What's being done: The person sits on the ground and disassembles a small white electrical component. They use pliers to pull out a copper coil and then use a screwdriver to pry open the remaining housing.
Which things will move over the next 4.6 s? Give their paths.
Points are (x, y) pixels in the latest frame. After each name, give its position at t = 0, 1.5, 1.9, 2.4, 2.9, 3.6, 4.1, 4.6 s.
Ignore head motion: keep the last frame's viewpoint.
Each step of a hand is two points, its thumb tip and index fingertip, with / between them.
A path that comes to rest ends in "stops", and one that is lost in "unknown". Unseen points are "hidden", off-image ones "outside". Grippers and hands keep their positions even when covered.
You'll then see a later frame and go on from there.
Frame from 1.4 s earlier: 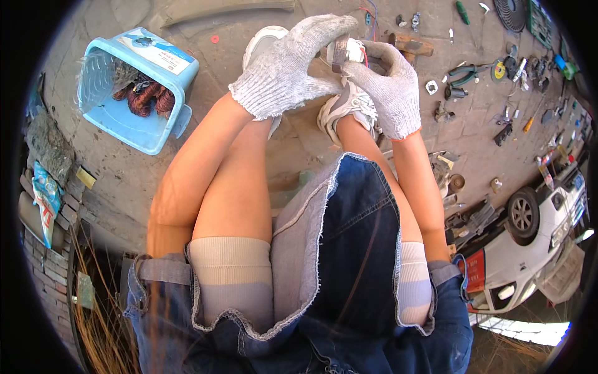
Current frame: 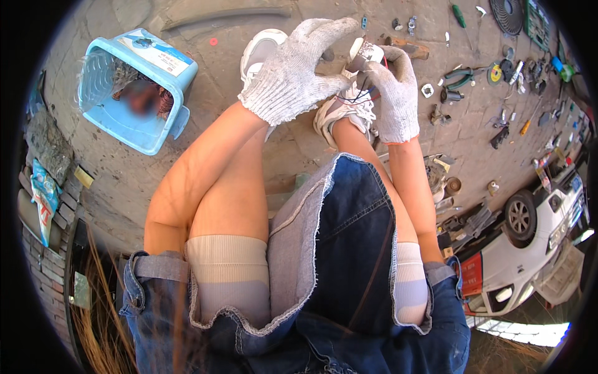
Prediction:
small white motor stator with copper coils and wires: (366, 54) (313, 50) (315, 51) (314, 50) (337, 57) stops
long steel chisel: (226, 15) (227, 17) (237, 15) (236, 15) (228, 17) (225, 28) (239, 22) (418, 136)
left hand: (345, 77)/(355, 30) (253, 13)/outside (253, 17)/(253, 4) (248, 17)/(247, 4) (244, 14)/(245, 7) (235, 26)/(240, 16) (246, 24)/(250, 16) (424, 154)/(418, 139)
right hand: (367, 63)/(374, 52) (320, 57)/(322, 38) (314, 54)/(326, 41) (319, 56)/(316, 36) (336, 60)/(344, 47) (332, 60)/(337, 46) (338, 68)/(353, 48) (350, 81)/(370, 52)

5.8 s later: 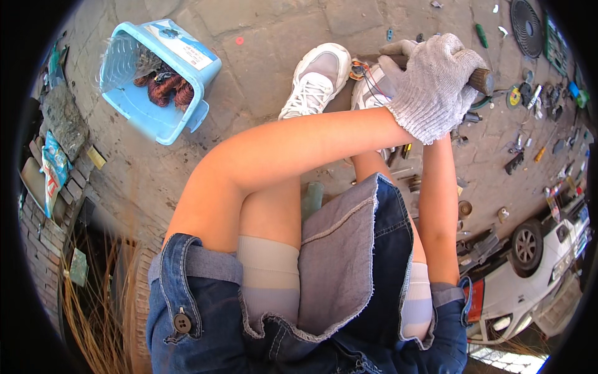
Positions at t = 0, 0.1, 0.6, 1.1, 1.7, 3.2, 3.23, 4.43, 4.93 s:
small white motor stator with copper coils and wires: (358, 69) (358, 69) (358, 69) (358, 69) (358, 69) (358, 69) (358, 70) (386, 97) (405, 121)
long steel chisel: (435, 70) (439, 71) (423, 59) (429, 72) (419, 79) (414, 65) (407, 53) (258, 15) (258, 15)
rusty hammer: hidden hidden (416, 88) (447, 97) (476, 137) (478, 120) (473, 114) (448, 86) (448, 86)
left hand: (473, 86)/(473, 63) (476, 89)/(476, 67) (442, 68)/(438, 53) (445, 84)/(441, 67) (448, 103)/(450, 85) (428, 100)/(456, 80) (422, 89)/(445, 70) (372, 122)/(379, 64) (383, 137)/(391, 81)
right hand: (399, 62)/(409, 47) (403, 68)/(413, 54) (397, 125)/(413, 126) (448, 129)/(461, 128) (462, 163)/(439, 169) (460, 154)/(453, 159) (455, 146)/(453, 151) (372, 116)/(389, 82) (396, 134)/(397, 103)

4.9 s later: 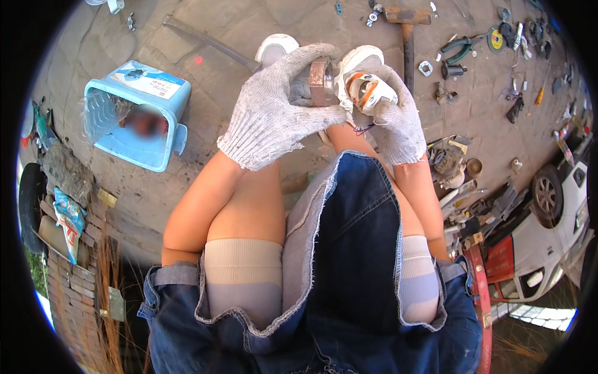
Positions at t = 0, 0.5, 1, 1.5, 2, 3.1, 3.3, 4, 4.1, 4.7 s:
small white motor stator with copper coils and wires: (370, 92) (383, 87) (380, 72) (469, 347) outside outside stops
metal ring: (320, 82) (295, 21) (272, 9) stops
left hand: (341, 116)/(333, 57) (305, 38)/(295, 6) (260, 31)/(250, 12) (315, 363)/(315, 349) outside outside outside outside outside outside
right hand: (358, 108)/(356, 76) (393, 109)/(375, 63) (371, 89)/(382, 57) (438, 349)/(489, 366) outside outside outside outside outside outside

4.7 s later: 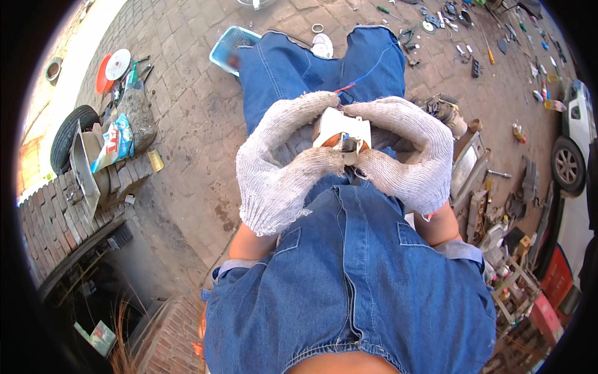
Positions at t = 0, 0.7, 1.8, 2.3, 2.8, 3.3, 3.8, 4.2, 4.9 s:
small white motor stator with copper coils and wires: (343, 132) (348, 147) (351, 160) (342, 147) (341, 135) (333, 130) (334, 116) (344, 116) (342, 123)
left hand: (344, 163)/(320, 98) (346, 198)/(327, 117) (358, 218)/(321, 113) (349, 185)/(319, 121) (319, 167)/(318, 90) (345, 160)/(315, 87) (317, 130)/(301, 88) (338, 133)/(319, 104) (318, 112)/(323, 107)
right hand: (355, 157)/(351, 109) (354, 186)/(358, 99) (346, 190)/(362, 152) (352, 191)/(369, 121) (346, 176)/(373, 105) (348, 170)/(370, 105) (332, 128)/(334, 85) (356, 124)/(349, 80) (344, 136)/(337, 97)

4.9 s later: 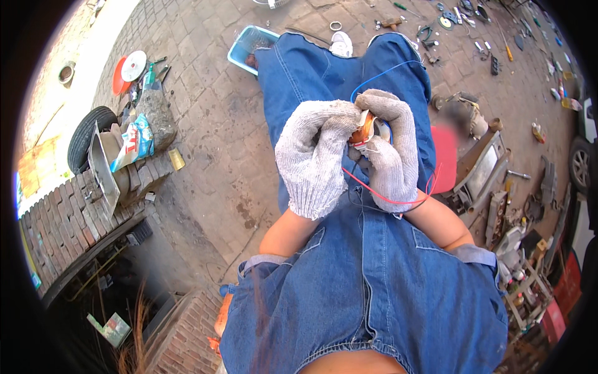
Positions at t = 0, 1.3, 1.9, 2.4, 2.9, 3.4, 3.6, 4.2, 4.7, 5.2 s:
small white motor stator with copper coils and wires: (367, 130) (382, 146) (371, 159) (375, 187) (394, 183) (387, 186) (381, 179) outside outside outside
left hand: (343, 118)/(347, 114) (388, 165)/(376, 106) (390, 179)/(377, 133) (388, 212)/(383, 161) (386, 180)/(399, 136) (384, 204)/(393, 150) (374, 203)/(372, 150) outside outside outside
right hand: (369, 142)/(361, 102) (378, 191)/(413, 132) (392, 176)/(391, 151) (398, 199)/(387, 180) (377, 235)/(409, 166) (361, 248)/(398, 143) (360, 226)/(393, 134) (399, 98)/(390, 92) (420, 60)/(423, 63) (420, 35)/(431, 39)

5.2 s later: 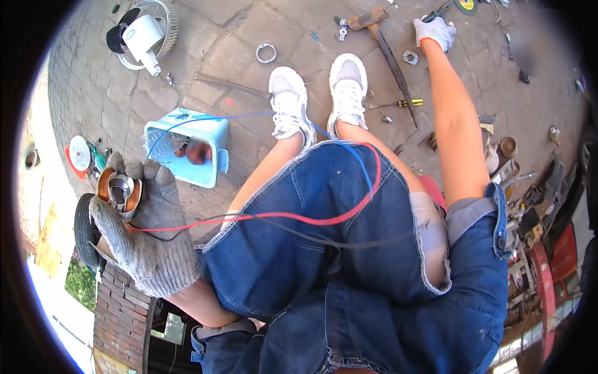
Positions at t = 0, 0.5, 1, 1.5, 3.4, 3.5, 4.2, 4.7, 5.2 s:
small white motor stator with copper coils and wires: (119, 192) (112, 342) (251, 364) (265, 353) (274, 363) (275, 364) (261, 355) (256, 362) (278, 369)
green-handled long-nose pliers: (436, 14) (539, 170) outside (299, 359) outside outside (299, 361) (301, 369) outside
left hand: (93, 211)/(116, 157) (112, 359)/(93, 334) (255, 373)/(249, 354) (271, 359)/(265, 349) (290, 367)/(277, 360) (290, 367)/(278, 361) (245, 356)/(268, 353) (256, 369)/(250, 355) (293, 367)/(265, 372)
right hand: (418, 18)/(436, 22) (524, 175)/(512, 156) (361, 363)/(358, 353) (316, 346)/(313, 354) (326, 372)/(326, 365) (326, 373)/(326, 366) (318, 355)/(312, 341) (322, 363)/(315, 352) outside/(306, 363)

